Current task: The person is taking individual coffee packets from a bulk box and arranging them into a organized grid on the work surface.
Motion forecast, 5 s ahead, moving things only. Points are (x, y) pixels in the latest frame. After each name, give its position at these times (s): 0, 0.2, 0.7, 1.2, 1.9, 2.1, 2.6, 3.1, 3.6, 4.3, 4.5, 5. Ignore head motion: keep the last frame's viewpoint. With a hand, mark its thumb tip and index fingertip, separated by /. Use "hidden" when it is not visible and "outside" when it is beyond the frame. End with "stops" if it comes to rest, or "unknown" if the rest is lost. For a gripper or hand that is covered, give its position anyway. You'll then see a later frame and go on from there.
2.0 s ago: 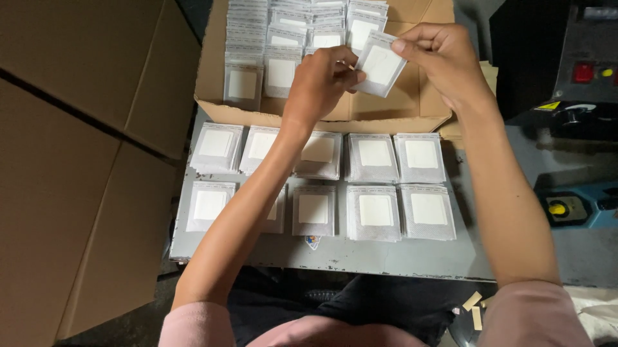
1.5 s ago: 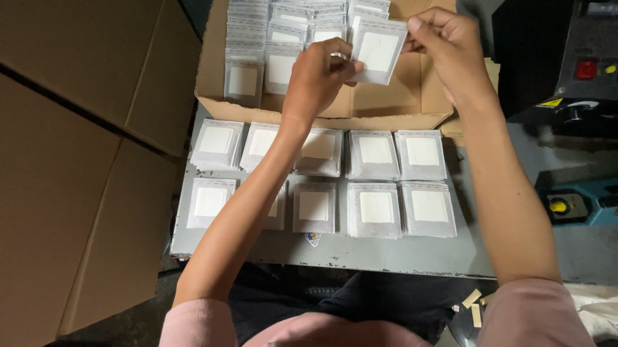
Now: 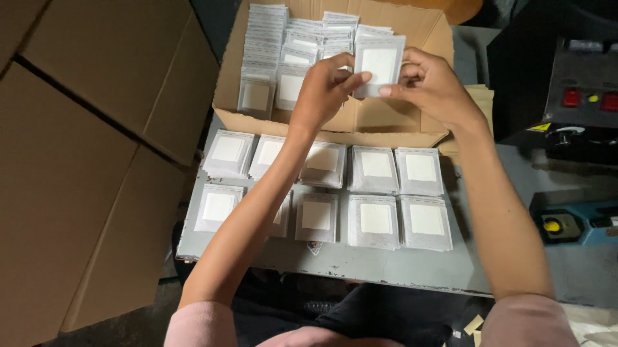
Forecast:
white coffee packet: (379, 67) (389, 72) (387, 69) (384, 78) (381, 63) (376, 70) (367, 76) (364, 64) (366, 77) (370, 88) (371, 90) (345, 67)
left hand: (369, 75)/(360, 80) (375, 75)/(369, 90) (376, 95)/(373, 80) (369, 75)/(369, 79) (365, 80)/(358, 75) (385, 90)/(374, 88) (362, 84)/(355, 65) (360, 94)/(347, 67) (364, 99)/(346, 82) (362, 94)/(355, 90) (362, 98)/(355, 91) (339, 73)/(333, 71)
right hand: (379, 93)/(379, 60) (388, 75)/(394, 66) (381, 99)/(387, 56) (374, 103)/(372, 101) (373, 75)/(388, 73) (373, 91)/(384, 83) (382, 82)/(396, 69) (379, 84)/(386, 51) (392, 66)/(405, 38) (396, 52)/(392, 67) (385, 62)/(383, 73) (369, 91)/(373, 99)

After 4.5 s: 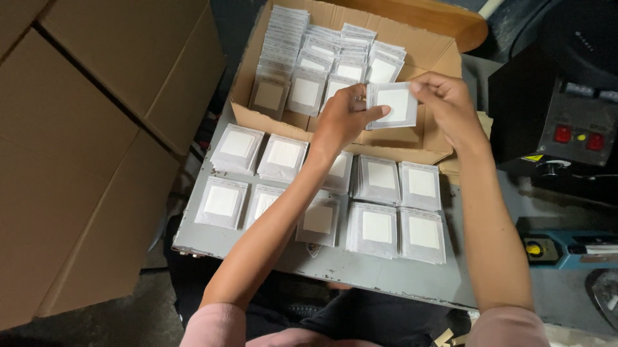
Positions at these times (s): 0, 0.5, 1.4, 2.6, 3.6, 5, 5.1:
white coffee packet: (392, 105) (373, 80) (389, 96) (391, 93) (399, 92) stops
left hand: (384, 111)/(376, 104) (368, 85)/(359, 83) (381, 96)/(361, 79) (379, 97)/(366, 76) (397, 103)/(380, 88) (395, 96)/(380, 108) (391, 96)/(377, 108)
right hand: (408, 81)/(405, 90) (392, 106)/(394, 113) (402, 103)/(411, 50) (409, 90)/(420, 74) (406, 98)/(413, 68) (417, 82)/(439, 49) (415, 93)/(436, 59)

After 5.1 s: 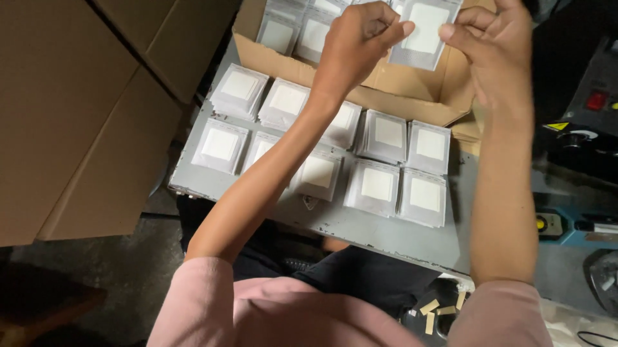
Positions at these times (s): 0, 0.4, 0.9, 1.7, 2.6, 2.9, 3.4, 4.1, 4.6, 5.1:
white coffee packet: (424, 30) (377, 55) (332, 149) (314, 173) (315, 172) stops
left hand: (413, 25)/(394, 42) (351, 64)/(328, 45) (288, 148)/(289, 141) (272, 169)/(282, 153) (259, 166)/(262, 146) (275, 184)/(268, 163) (277, 185)/(273, 166) (306, 112)/(312, 94) (394, 32)/(401, 17) (390, 7)/(399, 3)
right hand: (440, 31)/outside (386, 67)/(415, 18) (330, 161)/(334, 152) (304, 201)/(311, 178) (306, 197)/(310, 177) (304, 196)/(306, 176) (306, 193)/(308, 176) (421, 88)/(424, 77) (427, 25)/(437, 20) (421, 23)/(438, 24)

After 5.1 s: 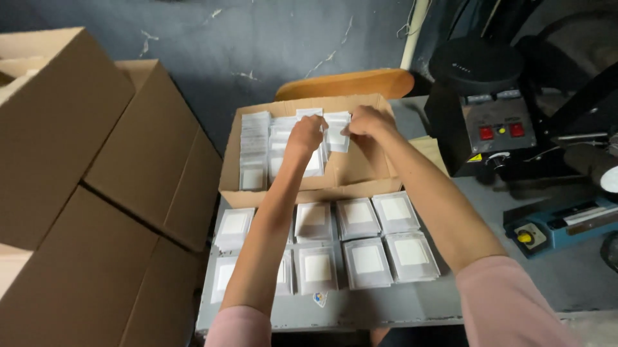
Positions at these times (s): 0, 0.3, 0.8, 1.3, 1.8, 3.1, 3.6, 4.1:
white coffee packet: (337, 134) (335, 135) (332, 129) (334, 160) (328, 158) (318, 139) (329, 147) (336, 131)
left hand: (319, 133)/(324, 128) (316, 137)/(322, 132) (327, 124)/(310, 110) (320, 144)/(322, 148) (312, 146)/(317, 148) (315, 140)/(313, 143) (325, 148)/(317, 152) (331, 151)/(331, 153)
right hand: (341, 135)/(355, 131) (343, 128)/(348, 127) (340, 115)/(342, 111) (334, 144)/(331, 142) (334, 149)/(331, 144) (331, 147)/(330, 155) (330, 144)/(331, 143) (334, 128)/(339, 132)

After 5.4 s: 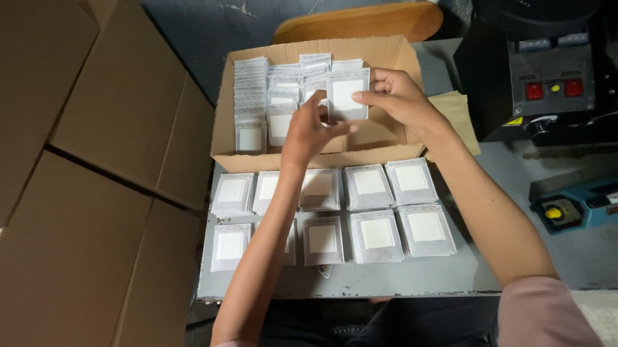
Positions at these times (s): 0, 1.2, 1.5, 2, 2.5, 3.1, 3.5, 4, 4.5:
white coffee packet: (348, 95) (343, 102) (345, 103) (355, 113) (357, 114) (349, 98) (348, 105) (343, 102) (338, 100)
left hand: (353, 133)/(337, 98) (328, 98)/(319, 91) (321, 106)/(335, 111) (344, 110)/(341, 107) (342, 108)/(331, 119) (340, 106)/(332, 113) (334, 98)/(331, 108) (334, 106)/(328, 107) (332, 104)/(323, 107)
right hand: (349, 96)/(351, 91) (365, 87)/(351, 63) (351, 107)/(348, 95) (347, 116)/(346, 115) (350, 115)/(350, 104) (351, 118)/(345, 80) (352, 124)/(345, 98) (354, 99)/(350, 99) (352, 101)/(354, 97)

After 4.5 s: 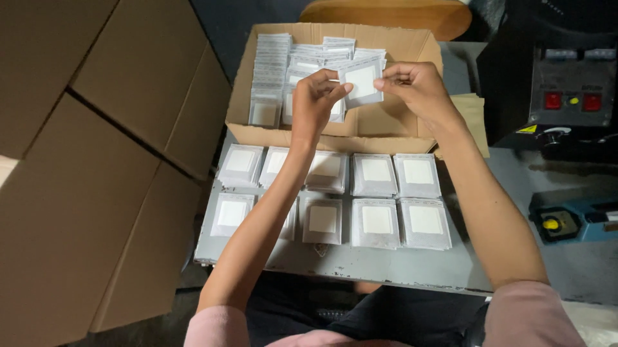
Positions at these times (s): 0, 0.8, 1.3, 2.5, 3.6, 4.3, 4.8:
white coffee packet: (360, 82) (355, 90) (323, 175) (323, 220) stops
left hand: (354, 84)/(344, 86) (331, 103)/(330, 100) (292, 191)/(283, 180) (296, 226)/(291, 212) (309, 114)/(325, 110) (349, 69)/(358, 64) (356, 92)/(358, 64)
right hand: (374, 84)/(375, 81) (369, 94)/(374, 86) (324, 179)/(327, 143) (311, 243)/(315, 235) (400, 99)/(399, 99) (370, 91)/(400, 98) (371, 87)/(384, 91)

